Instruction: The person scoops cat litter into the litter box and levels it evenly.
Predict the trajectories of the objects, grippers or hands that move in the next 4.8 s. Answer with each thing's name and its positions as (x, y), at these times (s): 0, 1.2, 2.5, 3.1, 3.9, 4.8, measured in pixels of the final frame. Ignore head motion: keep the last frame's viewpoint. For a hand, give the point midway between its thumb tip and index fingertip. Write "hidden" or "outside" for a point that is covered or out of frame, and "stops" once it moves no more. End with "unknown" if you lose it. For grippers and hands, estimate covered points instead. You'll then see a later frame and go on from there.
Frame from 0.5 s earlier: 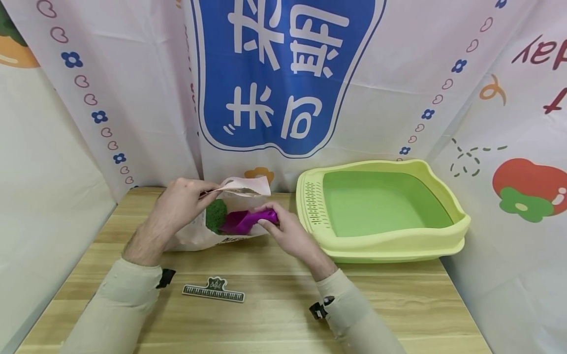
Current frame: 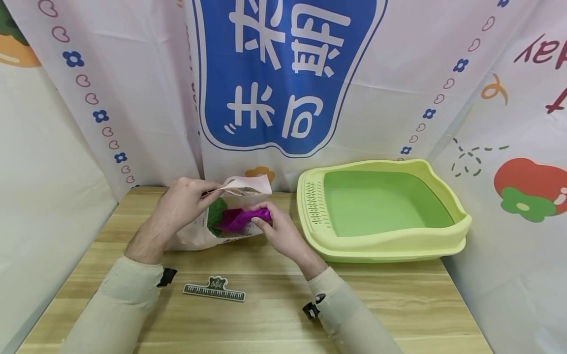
purple plastic scoop: (242, 219) (232, 213) (237, 210) (241, 207) (251, 202) (264, 199)
left hand: (216, 191) (217, 188) (214, 186) (211, 185) (209, 183) (207, 182)
right hand: (244, 215) (229, 210) (250, 198) (262, 195) (278, 188) (293, 185)

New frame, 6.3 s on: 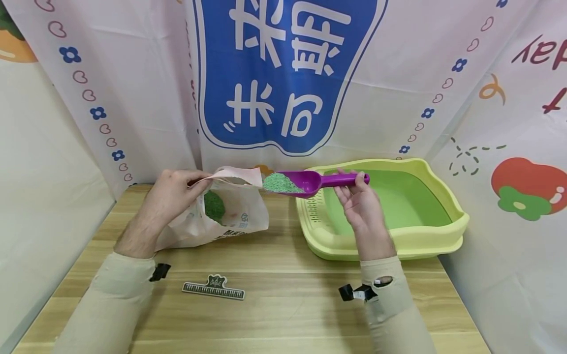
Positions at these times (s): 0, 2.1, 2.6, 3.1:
purple plastic scoop: (315, 183) (370, 177) (374, 180) (378, 183)
right hand: (348, 171) (400, 176) unknown

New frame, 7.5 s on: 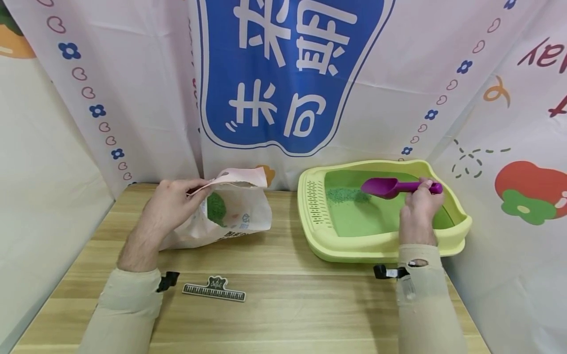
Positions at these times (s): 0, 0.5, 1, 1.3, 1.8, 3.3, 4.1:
purple plastic scoop: (398, 187) (383, 181) (370, 176) (358, 175) (339, 177) (288, 199) (272, 207)
right hand: (419, 177) (408, 172) (398, 167) (390, 165) (369, 164) (311, 179) (290, 190)

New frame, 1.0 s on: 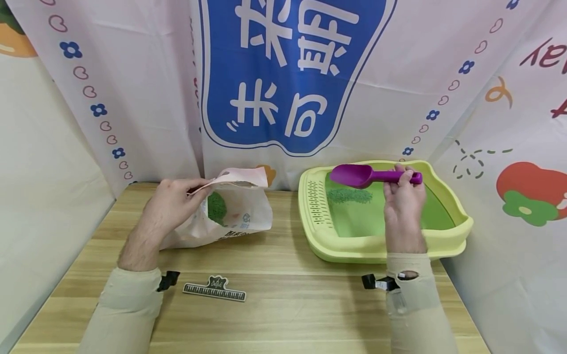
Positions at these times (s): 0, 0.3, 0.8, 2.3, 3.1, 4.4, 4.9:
purple plastic scoop: (371, 176) (360, 175) (340, 177) (288, 199) (273, 206) (250, 217) (243, 218)
right hand: (399, 167) (391, 165) (370, 164) (312, 179) (291, 190) (262, 204) (255, 205)

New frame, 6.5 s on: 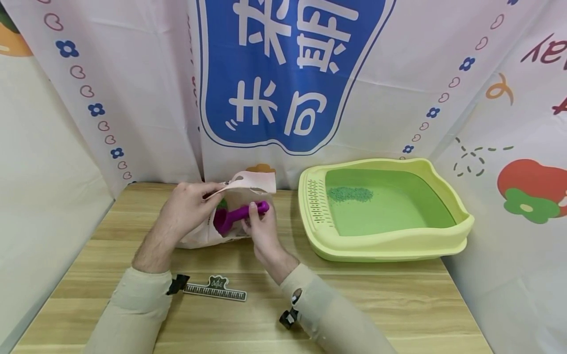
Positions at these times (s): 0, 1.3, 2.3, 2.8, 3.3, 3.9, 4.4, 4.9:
purple plastic scoop: (234, 216) (234, 213) (244, 208) (247, 205) (250, 202) (254, 198) (259, 195) (264, 195)
left hand: (218, 191) (215, 189) (209, 184) (204, 181) stops
right hand: (245, 201) (250, 200) (268, 196) (273, 193) (278, 189) (283, 185) (289, 183) (294, 182)

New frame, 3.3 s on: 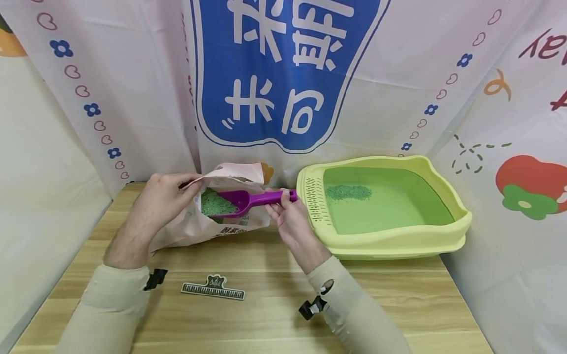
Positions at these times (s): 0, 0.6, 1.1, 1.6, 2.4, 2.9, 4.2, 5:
purple plastic scoop: (247, 201) (251, 197) (256, 194) (262, 194) (263, 197) (263, 197) (301, 188) (338, 178)
right hand: (275, 188) (281, 184) (286, 182) (291, 180) (293, 182) (293, 181) (332, 175) (369, 171)

